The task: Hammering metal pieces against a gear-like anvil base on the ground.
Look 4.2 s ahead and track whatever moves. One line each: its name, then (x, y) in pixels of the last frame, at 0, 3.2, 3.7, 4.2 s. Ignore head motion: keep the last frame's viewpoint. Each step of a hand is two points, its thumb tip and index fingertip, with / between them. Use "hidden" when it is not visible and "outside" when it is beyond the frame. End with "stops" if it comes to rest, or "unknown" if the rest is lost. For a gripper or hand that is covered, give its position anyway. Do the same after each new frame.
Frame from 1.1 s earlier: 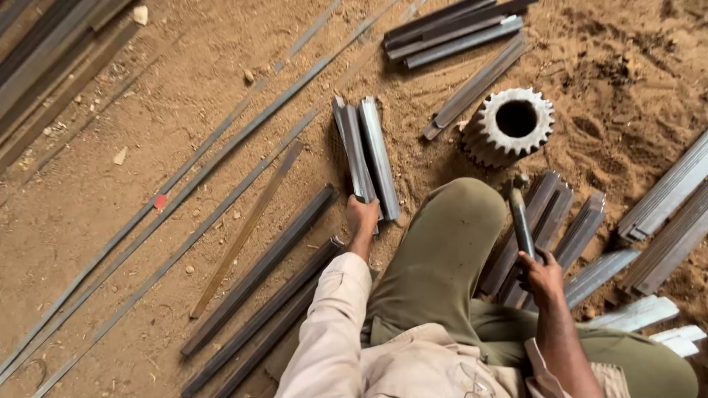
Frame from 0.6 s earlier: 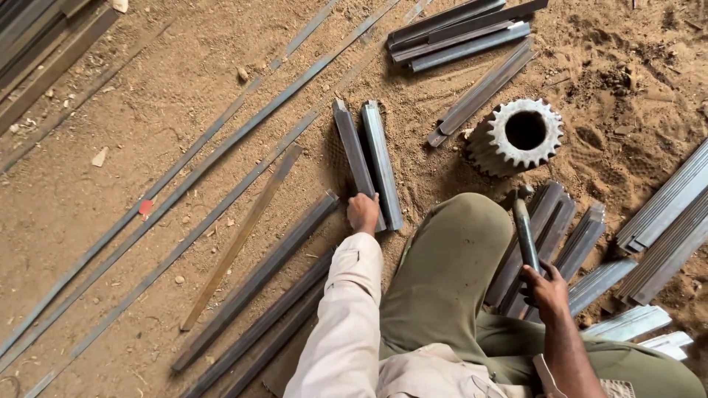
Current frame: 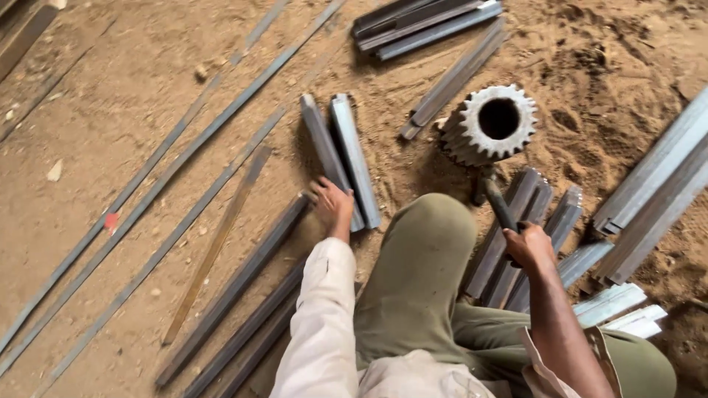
hammer: (499, 210) (504, 204) (520, 201) (498, 194)
left hand: (350, 189)/(318, 175) (334, 287)/(327, 273) unknown
right hand: (506, 228)/(517, 226) (492, 206)/(504, 197) (476, 223)/(497, 204) (483, 206)/(480, 207)

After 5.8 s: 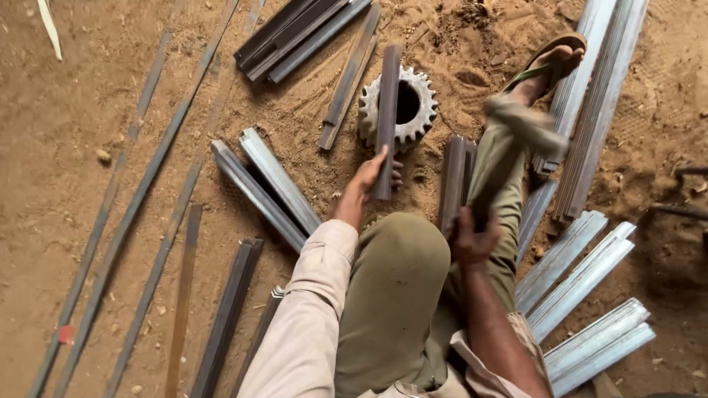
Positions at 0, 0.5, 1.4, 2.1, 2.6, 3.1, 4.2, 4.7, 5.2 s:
hammer: (503, 166) (443, 131) (429, 153) (482, 110) (474, 98) (457, 138) (447, 154) (449, 158) (518, 161)
short dark angle iron: (386, 122) (383, 118) (410, 98) (408, 101) (407, 106) (428, 25) (418, 86) (427, 83) (408, 95)
left hand: (388, 148)/(402, 161) (370, 141)/(381, 164) (416, 104)/(425, 130) (399, 159)/(393, 166) (400, 163)/(387, 165) (424, 99)/(394, 83) (415, 98)/(425, 113) (424, 70)/(449, 87) (409, 153)/(386, 148)
right hand: (466, 206)/(471, 201) (434, 179)/(447, 184) (420, 194)/(421, 200) (459, 180)/(466, 179) (465, 151)/(478, 150) (450, 195)/(464, 191) (435, 207)/(451, 200) (436, 204)/(449, 206) (467, 223)/(465, 224)

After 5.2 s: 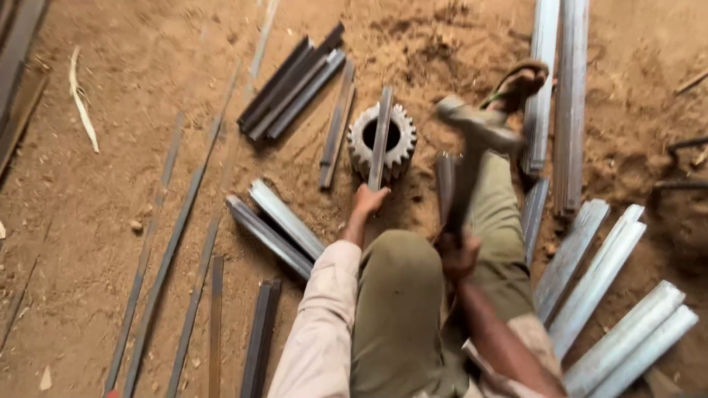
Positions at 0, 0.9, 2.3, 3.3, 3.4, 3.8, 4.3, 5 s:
hammer: (469, 171) (421, 141) (415, 188) (397, 191) (401, 190) (405, 200) (410, 212) (407, 223)
short dark angle iron: (379, 140) (390, 147) (226, 263) (257, 210) (273, 219) stops
short steel angle iron: (338, 128) (338, 128) (338, 128) (338, 128) (338, 128) (338, 128) (321, 130) (349, 158)
left hand: (389, 188)/(370, 189) (388, 199)/(378, 200) (309, 263)/(301, 268) (323, 229)/(314, 235) (319, 228)/(321, 231) (314, 171)/(304, 161) (312, 140)/(320, 149) (358, 210)/(340, 189)
right hand: (437, 234)/(439, 236) (428, 191)/(441, 189) (422, 237)/(420, 235) (413, 241)/(412, 242) (412, 239)/(412, 241) (403, 230)/(409, 239) (405, 240)/(408, 248) (398, 255)/(411, 259)

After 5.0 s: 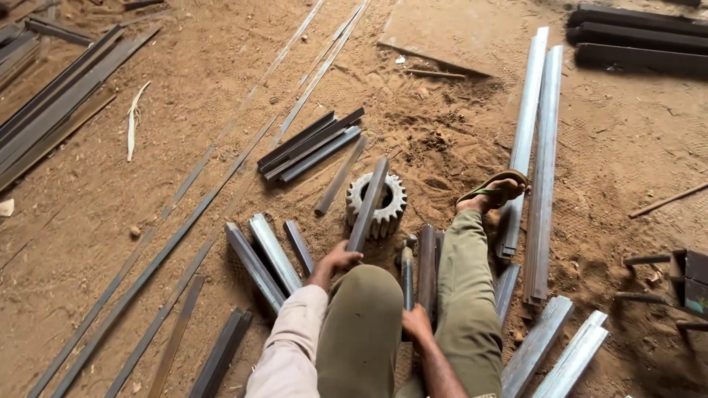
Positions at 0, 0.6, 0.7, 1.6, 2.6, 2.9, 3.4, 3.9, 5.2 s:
hammer: (407, 276) (405, 268) (406, 269) (412, 262) (415, 250) (413, 250) (410, 252) (412, 281) (408, 284)
short steel angle iron: (367, 207) (378, 198) (383, 192) (389, 181) (308, 258) (312, 251) (312, 255) (302, 256) (302, 256)
short steel angle iron: (341, 176) (341, 176) (341, 176) (341, 176) (341, 176) (341, 176) (341, 176) (341, 176) (363, 214)
left hand: (361, 257)/(348, 236) (375, 214)/(381, 224) (381, 198)/(388, 208) (377, 186)/(403, 192) (334, 286)/(322, 298) (336, 283)/(322, 292) (340, 286)/(330, 294) (325, 237)/(323, 226) (357, 251)/(340, 240)
right hand: (394, 305)/(404, 313) (397, 308)/(401, 314) (400, 309)/(405, 314) (409, 301)/(406, 299) (430, 314)/(423, 319) (423, 307)/(415, 312) (420, 310)/(415, 317) (414, 321)/(414, 325) (391, 316)/(413, 318)

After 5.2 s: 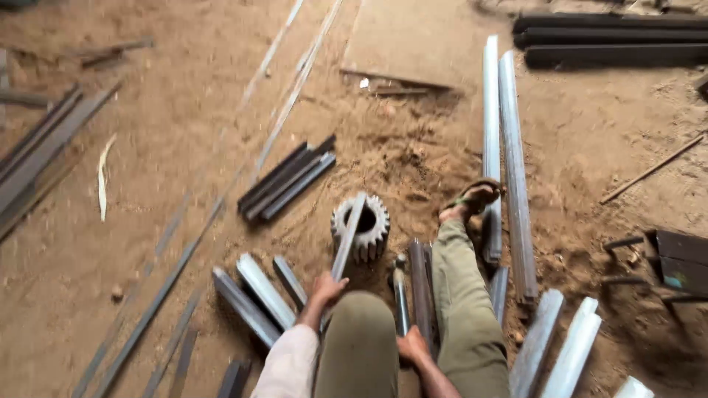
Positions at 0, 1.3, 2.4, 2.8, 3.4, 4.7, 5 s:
hammer: (400, 298) (409, 213) (401, 246) (400, 270) (400, 269) (425, 218) (477, 148)
short steel angle iron: (348, 237) (353, 251) (354, 244) (366, 156) (353, 231) (346, 243) (341, 244)
left hand: (347, 274)/(329, 265) (347, 295)/(332, 290) (356, 285)/(345, 295) (354, 209)/(335, 196) (346, 270)/(328, 256) (348, 278)/(327, 276) (348, 280)/(331, 279)
right hand: (389, 333)/(410, 331) (392, 265)/(406, 262) (403, 299)/(414, 285) (403, 327)/(414, 308) (406, 325)/(416, 309) (427, 291)/(421, 286) (432, 232)/(432, 203)

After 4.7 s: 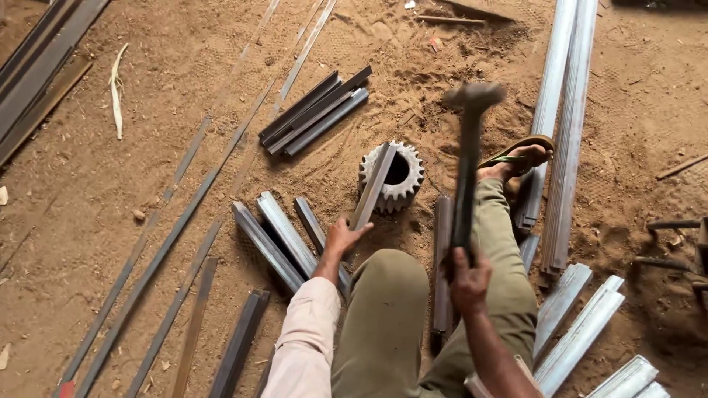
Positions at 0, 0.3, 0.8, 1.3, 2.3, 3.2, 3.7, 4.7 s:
hammer: (467, 171) (556, 92) (413, 186) (424, 224) (415, 234) (435, 249) (405, 241) (402, 228)
short steel angle iron: (373, 190) (368, 190) (373, 190) (385, 177) (364, 222) (308, 258) stops
left hand: (372, 225)/(349, 221) (371, 227)/(353, 224) (372, 232)/(358, 230) (383, 188)/(396, 204) (352, 260)/(362, 267) (342, 286)/(330, 291) (292, 188)/(278, 165) (288, 171)/(273, 152)
right hand: (458, 248)/(452, 243) (481, 190)/(484, 155) (423, 230)/(417, 235) (429, 273)/(437, 267) (419, 282)/(421, 277) (437, 291)/(444, 284) (415, 258)/(424, 248) (415, 244)/(423, 237)

